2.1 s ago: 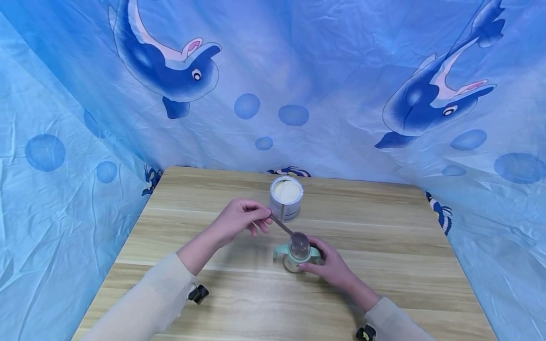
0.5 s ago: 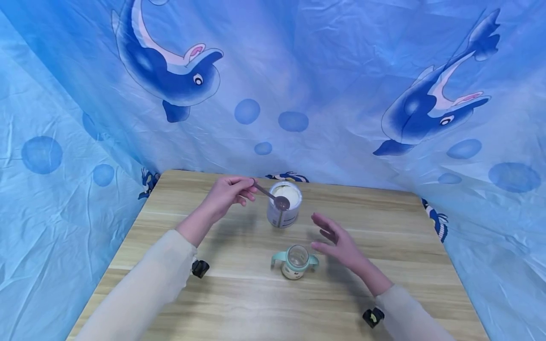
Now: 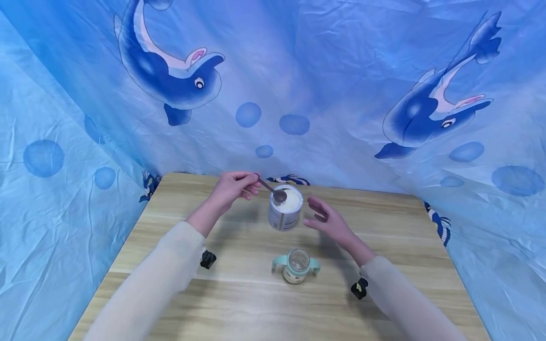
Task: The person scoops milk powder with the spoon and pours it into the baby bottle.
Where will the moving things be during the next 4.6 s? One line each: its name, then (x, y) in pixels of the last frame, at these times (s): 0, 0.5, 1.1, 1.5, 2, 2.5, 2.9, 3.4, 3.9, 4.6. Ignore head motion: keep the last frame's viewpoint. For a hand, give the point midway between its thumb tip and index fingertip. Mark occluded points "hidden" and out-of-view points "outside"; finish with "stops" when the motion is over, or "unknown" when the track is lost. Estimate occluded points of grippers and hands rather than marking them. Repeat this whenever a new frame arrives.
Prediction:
brown long-handled spoon: (271, 189) (275, 189) (276, 190) (275, 189) (276, 192) stops
left hand: (254, 176) (259, 178) (260, 178) stops
right hand: (303, 210) (296, 206) stops

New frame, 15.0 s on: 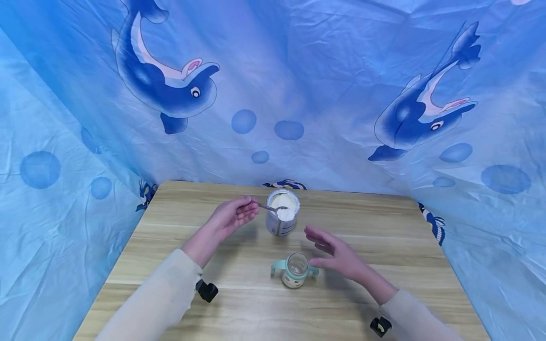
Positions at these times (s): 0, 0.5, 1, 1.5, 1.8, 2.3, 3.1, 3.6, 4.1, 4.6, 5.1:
brown long-handled spoon: (273, 210) (279, 222) (283, 239) (284, 246) (285, 246) (286, 248) (287, 248) (288, 250) stops
left hand: (248, 200) (254, 212) (258, 227) (261, 233) (263, 234) (265, 235) (268, 235) (270, 235) (274, 237) (278, 239) (279, 242)
right hand: (304, 246) (304, 261) (298, 269) (292, 269) stops

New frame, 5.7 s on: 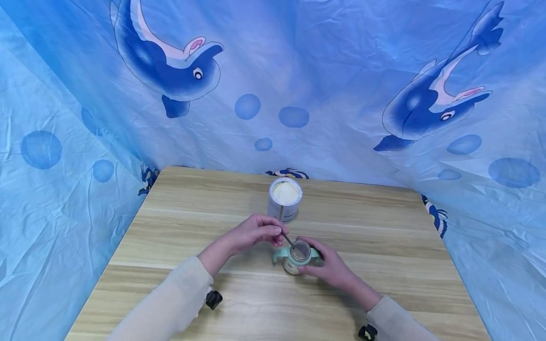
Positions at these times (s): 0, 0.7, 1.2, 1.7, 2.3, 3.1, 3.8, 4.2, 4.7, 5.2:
brown long-handled spoon: (291, 243) (289, 243) (291, 242) (292, 241) (292, 238) (291, 229) (282, 200) (275, 187) (271, 180) (270, 180)
left hand: (279, 233) (277, 234) (278, 230) (280, 229) (280, 225) (275, 213) (261, 186) (256, 174) (252, 169) (252, 171)

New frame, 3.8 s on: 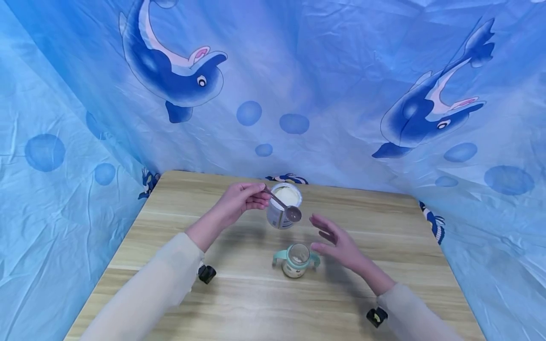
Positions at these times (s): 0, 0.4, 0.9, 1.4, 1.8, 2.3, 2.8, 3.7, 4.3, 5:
brown long-handled spoon: (282, 205) (275, 191) (272, 184) (271, 184) (272, 186) (273, 187) (276, 189) (280, 194) stops
left hand: (262, 190) (257, 179) (253, 174) (253, 175) (257, 180) (262, 184) (263, 187) stops
right hand: (309, 231) (303, 214) (297, 205) (293, 203) stops

